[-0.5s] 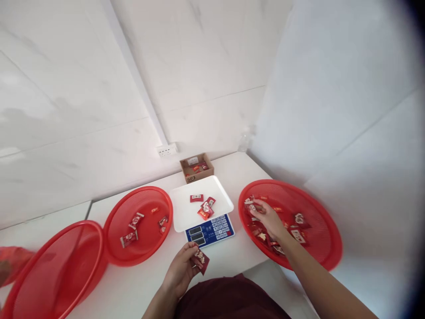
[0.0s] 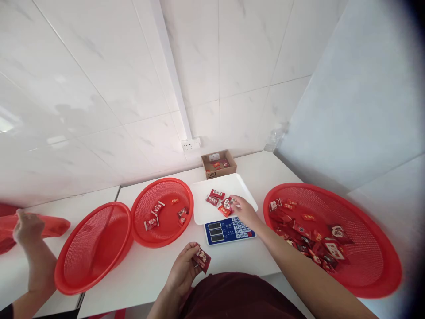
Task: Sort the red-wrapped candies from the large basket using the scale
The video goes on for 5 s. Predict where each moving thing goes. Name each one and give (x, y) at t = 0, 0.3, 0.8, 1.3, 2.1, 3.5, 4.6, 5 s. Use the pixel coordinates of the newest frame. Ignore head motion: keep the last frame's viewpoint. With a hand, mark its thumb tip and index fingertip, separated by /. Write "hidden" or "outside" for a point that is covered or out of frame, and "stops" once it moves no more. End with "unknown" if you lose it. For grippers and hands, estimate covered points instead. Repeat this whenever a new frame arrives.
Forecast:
dark red candy packet: (202, 259) (206, 254) (214, 250) (214, 248) (217, 247) (197, 259) (183, 249) (186, 243)
left hand: (200, 246)/(198, 247) (205, 241)/(203, 243) (214, 237)/(212, 238) (214, 236)/(211, 237) (215, 234)/(213, 235) (200, 246)/(198, 245) (188, 239)/(187, 242) (191, 232)/(191, 236)
right hand: (233, 203)/(229, 195) (293, 217)/(290, 212) (292, 243)/(291, 233) (306, 231)/(303, 230) unknown

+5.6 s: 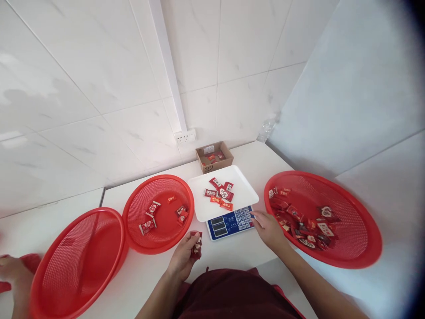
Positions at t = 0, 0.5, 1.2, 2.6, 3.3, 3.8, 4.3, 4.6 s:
dark red candy packet: (197, 245) (217, 260) (220, 260) (227, 257) (231, 249) (233, 249) (233, 252) (234, 254)
red plastic mesh basket: (158, 214) (158, 214) (161, 221) (69, 283) stops
red plastic mesh basket: (79, 262) (79, 262) (79, 262) (148, 198) (150, 203) stops
red candy with white lettering: (211, 193) (211, 193) (211, 193) (211, 193) (208, 192) (179, 191) (169, 203) (169, 203)
small orange candy: (215, 200) (215, 200) (215, 200) (215, 200) (215, 200) (215, 200) (215, 202) (196, 199)
left hand: (200, 232)/(200, 236) (224, 271)/(213, 236) (132, 235)/(122, 232) (146, 226)/(151, 217) (207, 199)/(213, 191) (177, 196)/(182, 189) (216, 208)/(223, 202) (194, 201)/(201, 195)
right hand: (253, 218)/(249, 214) (217, 257)/(213, 261) (222, 247)/(217, 249) (225, 246)/(221, 248) (230, 238)/(226, 240) (232, 237)/(228, 239) (232, 241)/(228, 243) (233, 244)/(229, 246)

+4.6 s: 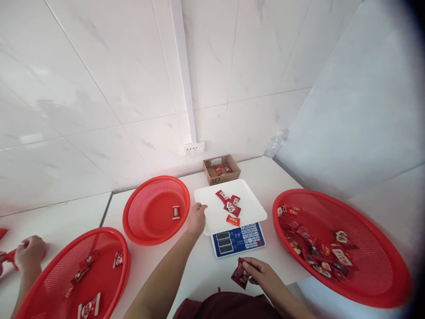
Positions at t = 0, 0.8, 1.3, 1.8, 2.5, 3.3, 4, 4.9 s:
dark red candy packet: (241, 274) (243, 275) (236, 272) (246, 263) (238, 251) (239, 257) (253, 262) (221, 207)
red candy with white label: (222, 196) (222, 196) (222, 196) (222, 196) (222, 196) (183, 199) (177, 211) (177, 211)
orange-red candy packet: (233, 221) (235, 222) (203, 221) (175, 221) stops
small orange candy: (201, 209) (161, 197) stops
red and white candy packet: (232, 208) (232, 208) (232, 208) (234, 210) (160, 228) stops
red candy with pale label: (235, 200) (235, 200) (235, 200) (235, 200) (235, 200) (235, 200) (227, 201) (167, 219)
left hand: (201, 212)/(207, 207) (231, 224)/(235, 218) (182, 210)/(184, 204) (234, 216)/(239, 209) (191, 204)/(193, 196) (183, 203)/(184, 194) (226, 209)/(231, 207) (196, 236)/(197, 231)
right hand: (241, 261)/(236, 264) (242, 263)/(237, 267) (234, 260)/(230, 261) (248, 251)/(243, 250) (239, 240)/(236, 239) (241, 244)/(236, 244) (254, 250)/(250, 249) (262, 223)/(262, 215)

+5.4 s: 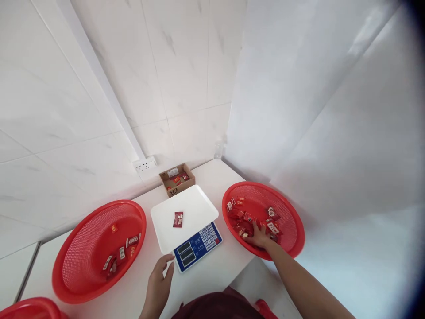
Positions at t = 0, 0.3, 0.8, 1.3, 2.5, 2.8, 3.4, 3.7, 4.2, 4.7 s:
red and yellow snack packet: hidden hidden hidden (225, 221) (194, 214) stops
long dark red candy packet: hidden hidden hidden hidden hidden hidden hidden hidden (251, 222) (194, 255)
left hand: (173, 263)/(174, 257) (180, 256)/(181, 253) (187, 256)/(188, 253) (202, 248)/(200, 240) (190, 259)/(190, 259) (194, 258)/(193, 259) (193, 260)/(192, 260) (194, 260)/(193, 259) (201, 254)/(200, 250) (184, 246)/(189, 247)

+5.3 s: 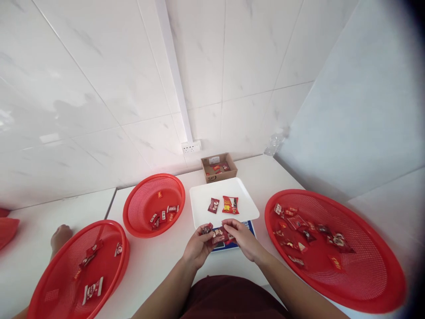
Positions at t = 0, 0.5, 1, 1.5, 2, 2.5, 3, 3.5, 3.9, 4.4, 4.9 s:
long dark red candy packet: (218, 237) (209, 243) (210, 243) (224, 263) (237, 265) (246, 259) (235, 267) (234, 267) (233, 274) (235, 274) (243, 270)
small red candy with white label: (228, 232) (225, 213) (233, 200) (219, 190) stops
small dark red candy: (207, 229) (199, 235) (200, 237) (214, 247) (213, 233) (213, 215) (213, 215) (213, 215) (213, 215) (213, 215) (214, 211)
left hand: (214, 232)/(209, 226) (206, 239)/(202, 232) (206, 240)/(203, 233) (222, 256)/(217, 246) (216, 228)/(214, 230) (207, 230)/(205, 227) (233, 263)/(233, 265) (235, 266)/(229, 269) (235, 263)/(229, 272) (236, 263)/(230, 272) (219, 214)/(220, 207)
right hand: (224, 224)/(222, 223) (222, 199)/(221, 202) (230, 190)/(230, 185) (224, 254)/(222, 251) (236, 260)/(236, 262) (248, 256)/(245, 256) (236, 265)/(234, 263) (236, 267)/(236, 270) (234, 266)/(241, 280) (235, 265)/(244, 282) (240, 262)/(249, 278)

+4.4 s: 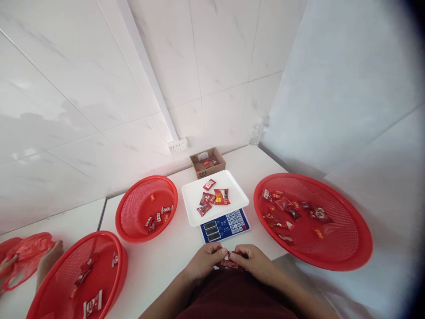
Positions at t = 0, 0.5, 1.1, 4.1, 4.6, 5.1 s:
long dark red candy packet: (228, 261) (236, 256) (239, 255) (230, 245) stops
small dark red candy: (204, 209) (205, 206) (205, 207) (212, 200) stops
left hand: (228, 250)/(224, 260) (210, 208)/(211, 201) (206, 211)/(205, 206) (227, 234)/(223, 242) stops
right hand: (228, 252)/(238, 266) (233, 249)/(243, 262) (236, 248)/(246, 262) (284, 204)/(285, 198) unknown

